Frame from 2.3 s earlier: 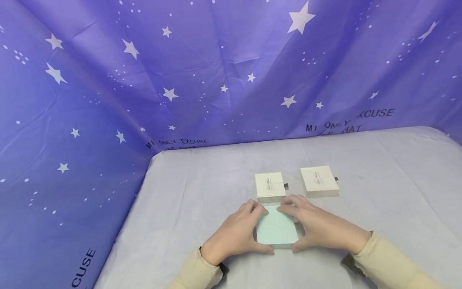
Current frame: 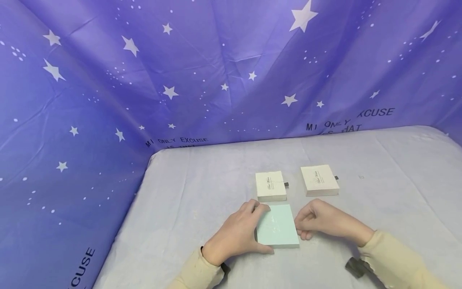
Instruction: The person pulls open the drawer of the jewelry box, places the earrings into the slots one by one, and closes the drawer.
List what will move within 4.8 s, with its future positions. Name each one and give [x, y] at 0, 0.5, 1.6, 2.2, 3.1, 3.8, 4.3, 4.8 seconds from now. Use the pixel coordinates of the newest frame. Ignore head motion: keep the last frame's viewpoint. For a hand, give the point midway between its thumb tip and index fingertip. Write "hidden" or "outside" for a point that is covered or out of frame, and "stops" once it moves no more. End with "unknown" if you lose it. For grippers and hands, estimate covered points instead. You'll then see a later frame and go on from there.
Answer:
right hand: [302, 228] [308, 228] [331, 225] [338, 224] [342, 220] [353, 190] [356, 180] [360, 180]

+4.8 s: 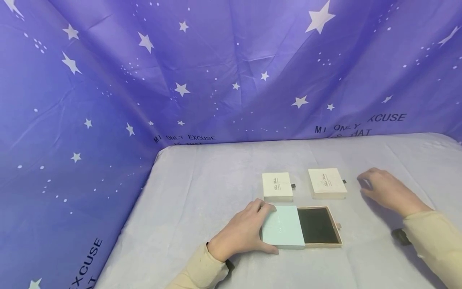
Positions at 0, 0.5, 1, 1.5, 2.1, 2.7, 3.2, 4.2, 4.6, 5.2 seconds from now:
small silver star earring: hidden hidden hidden hidden hidden hidden hidden [364, 182] [361, 182] [352, 192]
right hand: [368, 185] [371, 184] [375, 183] [376, 186] [379, 186] [381, 186] [379, 186] [374, 182] [369, 183] [359, 191]

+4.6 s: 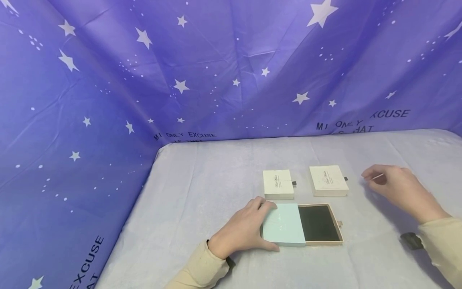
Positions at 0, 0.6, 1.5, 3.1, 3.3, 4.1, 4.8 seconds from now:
small silver star earring: [363, 180] [354, 190] [333, 209] [320, 221] stops
right hand: [371, 180] [361, 188] [342, 210] [324, 224] [324, 224] [354, 197] [369, 188]

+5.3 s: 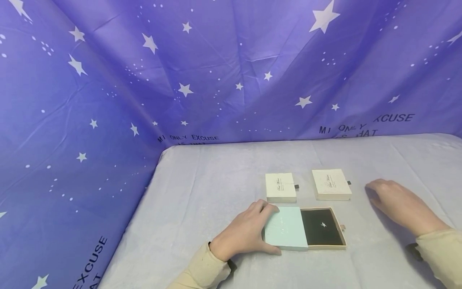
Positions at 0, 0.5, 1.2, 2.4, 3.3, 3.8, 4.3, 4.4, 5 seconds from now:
small silver star earring: hidden hidden hidden hidden [360, 197] [343, 201] [328, 210] [324, 212] [315, 223]
right hand: [377, 194] [384, 193] [390, 191] [392, 194] [367, 197] [351, 202] [338, 211] [335, 213] [323, 223]

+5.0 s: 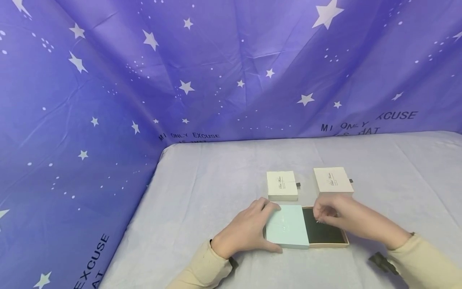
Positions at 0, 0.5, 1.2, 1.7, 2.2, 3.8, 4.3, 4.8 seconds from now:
right hand: [325, 221] [319, 224] [317, 222] [324, 217] [340, 213] [345, 224] [335, 225] [323, 226]

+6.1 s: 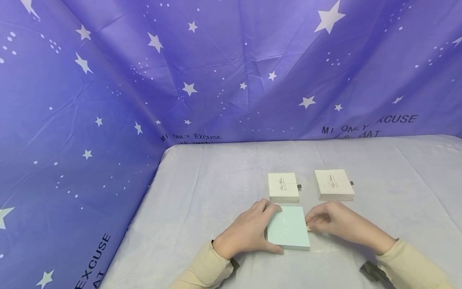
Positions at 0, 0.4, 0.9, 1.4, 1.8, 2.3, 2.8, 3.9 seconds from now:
mint green jewelry box with drawer: [288, 228] [289, 228] [288, 228] [288, 227] [288, 224] [268, 207] [239, 194] [230, 189]
left hand: [288, 232] [289, 233] [288, 233] [288, 233] [289, 229] [268, 215] [240, 201] [232, 193]
right hand: [312, 229] [314, 223] [306, 222] [302, 226] [302, 222] [283, 206] [254, 194] [245, 192]

